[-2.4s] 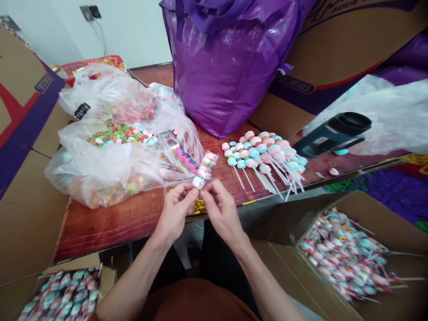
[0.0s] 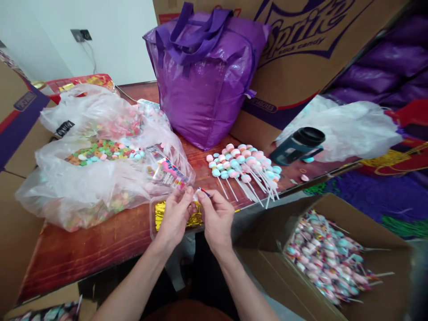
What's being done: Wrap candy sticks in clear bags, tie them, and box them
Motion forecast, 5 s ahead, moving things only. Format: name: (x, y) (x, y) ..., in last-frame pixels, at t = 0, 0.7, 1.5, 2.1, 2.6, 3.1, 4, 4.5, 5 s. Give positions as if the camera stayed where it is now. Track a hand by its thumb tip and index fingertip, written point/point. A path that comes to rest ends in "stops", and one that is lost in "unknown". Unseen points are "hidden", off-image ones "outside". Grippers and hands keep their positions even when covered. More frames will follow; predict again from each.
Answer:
clear printed candy bag: (189, 189) (189, 191) (168, 182) (169, 185) (169, 184) (170, 183) (174, 187) (175, 188) (171, 186)
pastel marshmallow candy stick: hidden hidden (205, 195) (201, 204) (191, 201) (190, 200) (184, 198) (178, 193) (174, 191)
left hand: (195, 188)/(191, 189) (179, 179)/(176, 185) (158, 170)/(159, 175) (164, 174)/(166, 178) (162, 175)/(166, 180) (177, 182)/(175, 180) (177, 183)/(181, 188) (178, 184)/(181, 187) (175, 185)/(179, 191)
right hand: (200, 191)/(196, 196) (211, 183)/(213, 201) (224, 212)/(221, 215) (224, 221)/(221, 222) (212, 218)/(209, 222) (210, 219)/(207, 227) (203, 216)/(202, 227) (192, 211)/(191, 223) (188, 209)/(187, 218)

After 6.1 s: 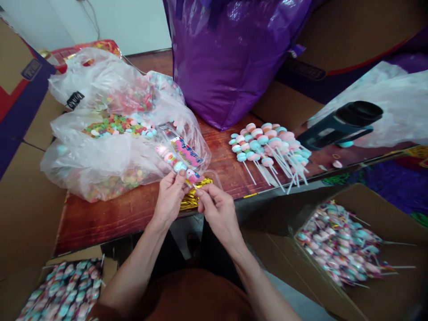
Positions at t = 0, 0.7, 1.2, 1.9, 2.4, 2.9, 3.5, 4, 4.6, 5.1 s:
clear printed candy bag: (179, 166) (158, 165) (170, 160) (188, 160) (206, 162) (214, 168) (207, 161) (211, 159) (224, 176) (317, 183)
pastel marshmallow candy stick: (174, 161) (159, 167) (170, 161) (188, 162) (205, 164) (214, 170) (207, 162) (211, 161) (223, 177) (316, 185)
gold twist tie: hidden hidden hidden (195, 181) (198, 181) (205, 192) (200, 181) (205, 183) (225, 187) (304, 208)
left hand: (190, 169)/(192, 173) (177, 179)/(176, 179) (176, 177)/(174, 179) (188, 177)/(179, 176) (199, 178)/(196, 184) (207, 185)/(202, 191) (205, 182)/(198, 184) (209, 182)/(200, 184) (218, 173)/(216, 195) (211, 153)/(212, 159)
right hand: (198, 190)/(198, 203) (195, 190)/(192, 196) (200, 188)/(198, 188) (200, 183)/(196, 188) (200, 183)/(202, 189) (206, 187)/(209, 190) (211, 189)/(200, 187) (212, 186)/(200, 186) (230, 186)/(224, 188) (297, 212)/(299, 211)

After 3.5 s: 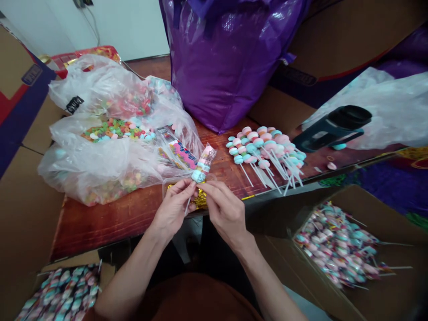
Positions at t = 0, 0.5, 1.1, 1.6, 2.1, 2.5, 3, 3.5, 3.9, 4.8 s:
clear printed candy bag: (204, 164) (208, 162) (219, 179) (310, 186) hidden hidden hidden hidden hidden hidden
pastel marshmallow candy stick: (203, 166) (207, 165) (219, 180) (309, 187) hidden hidden hidden hidden hidden hidden
gold twist tie: (197, 185) (202, 186) (221, 190) (298, 210) hidden hidden hidden hidden hidden hidden
clear printed candy bag: hidden hidden hidden hidden hidden (213, 170) (216, 175) (214, 175) (202, 165) (189, 159)
left hand: (202, 185)/(195, 187) (205, 186)/(197, 187) (214, 177)/(212, 198) (208, 157)/(209, 162) (172, 137)/(172, 139) (218, 166)/(213, 169) (207, 167)/(202, 167) (207, 167)/(202, 170) (193, 158)/(186, 163) (181, 152)/(176, 159)
right hand: (208, 192)/(197, 190) (208, 189)/(197, 189) (226, 189)/(220, 191) (291, 214)/(294, 213) (341, 213)/(346, 218) (221, 175)/(217, 173) (229, 176)/(225, 184) (235, 174)/(235, 193) (248, 166)/(244, 165) (250, 195)/(245, 194)

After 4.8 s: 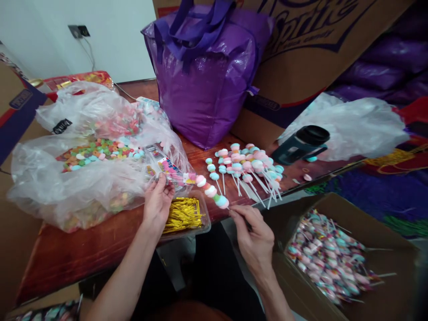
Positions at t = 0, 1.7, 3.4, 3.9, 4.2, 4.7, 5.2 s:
clear printed candy bag: (175, 177) (172, 177) (186, 183) (198, 189) (201, 191) (192, 185) (204, 198)
pastel marshmallow candy stick: (210, 191) (173, 180) (185, 186) (198, 190) (200, 193) (192, 188) (203, 202)
gold twist tie: hidden hidden (182, 203) (188, 214) (190, 208) (187, 203) (216, 212)
left hand: (166, 171)/(163, 177) (180, 197)/(185, 194) (182, 204)/(178, 204) (191, 209)/(184, 213) (192, 204)/(193, 210) (191, 205)/(188, 203) (185, 193)/(203, 218)
right hand: (234, 212)/(229, 211) (183, 199)/(181, 200) (183, 202)/(185, 210) (191, 211)/(196, 215) (193, 207)/(193, 207) (195, 211)/(184, 206) (210, 202)/(206, 207)

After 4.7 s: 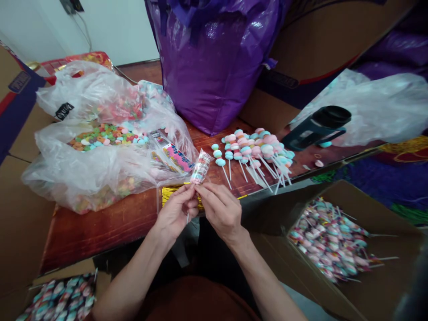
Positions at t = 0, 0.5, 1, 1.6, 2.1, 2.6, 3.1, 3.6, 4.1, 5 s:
clear printed candy bag: (200, 169) (213, 180) (250, 177) hidden hidden hidden hidden hidden hidden hidden
pastel marshmallow candy stick: (199, 171) (212, 184) (251, 179) hidden hidden hidden hidden hidden hidden hidden
gold twist tie: (195, 186) (224, 195) (250, 203) hidden hidden hidden hidden hidden hidden hidden
clear printed candy bag: hidden hidden hidden hidden (197, 175) (201, 179) (191, 166) (185, 163) (184, 165) (180, 165)
pastel marshmallow candy stick: hidden hidden hidden hidden hidden hidden hidden (227, 172) (218, 180) (216, 180)
left hand: (200, 188)/(195, 187) (195, 174)/(212, 200) (216, 174)/(218, 180) (166, 139)/(165, 142) (200, 173)/(191, 174) (195, 168)/(190, 178) (182, 155)/(178, 161) (173, 158)/(173, 159) (178, 157)/(175, 162) (174, 156)/(172, 162)
right hand: (203, 195)/(192, 189) (219, 184)/(215, 189) (253, 205)/(253, 206) (309, 196)/(310, 200) (204, 175)/(202, 181) (214, 177)/(215, 195) (250, 159)/(250, 159) (248, 189)/(244, 189) (247, 198)/(241, 198) (243, 199)/(240, 198)

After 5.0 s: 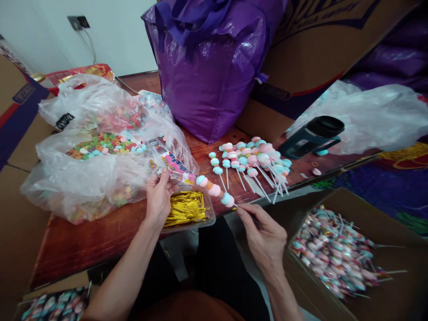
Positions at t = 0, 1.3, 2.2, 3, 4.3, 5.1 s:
pastel marshmallow candy stick: (213, 189) (196, 191) (190, 191) (182, 181) (176, 181) (175, 175)
left hand: (170, 165)/(168, 171) (185, 175)/(182, 177) (188, 179)/(190, 185) (187, 182)/(191, 184) (182, 180)/(188, 185) (185, 184)/(192, 188)
right hand: (240, 210)/(237, 209) (215, 213)/(213, 222) (204, 209)/(205, 222) (194, 202)/(196, 216) (188, 202)/(181, 191) (187, 207)/(189, 223)

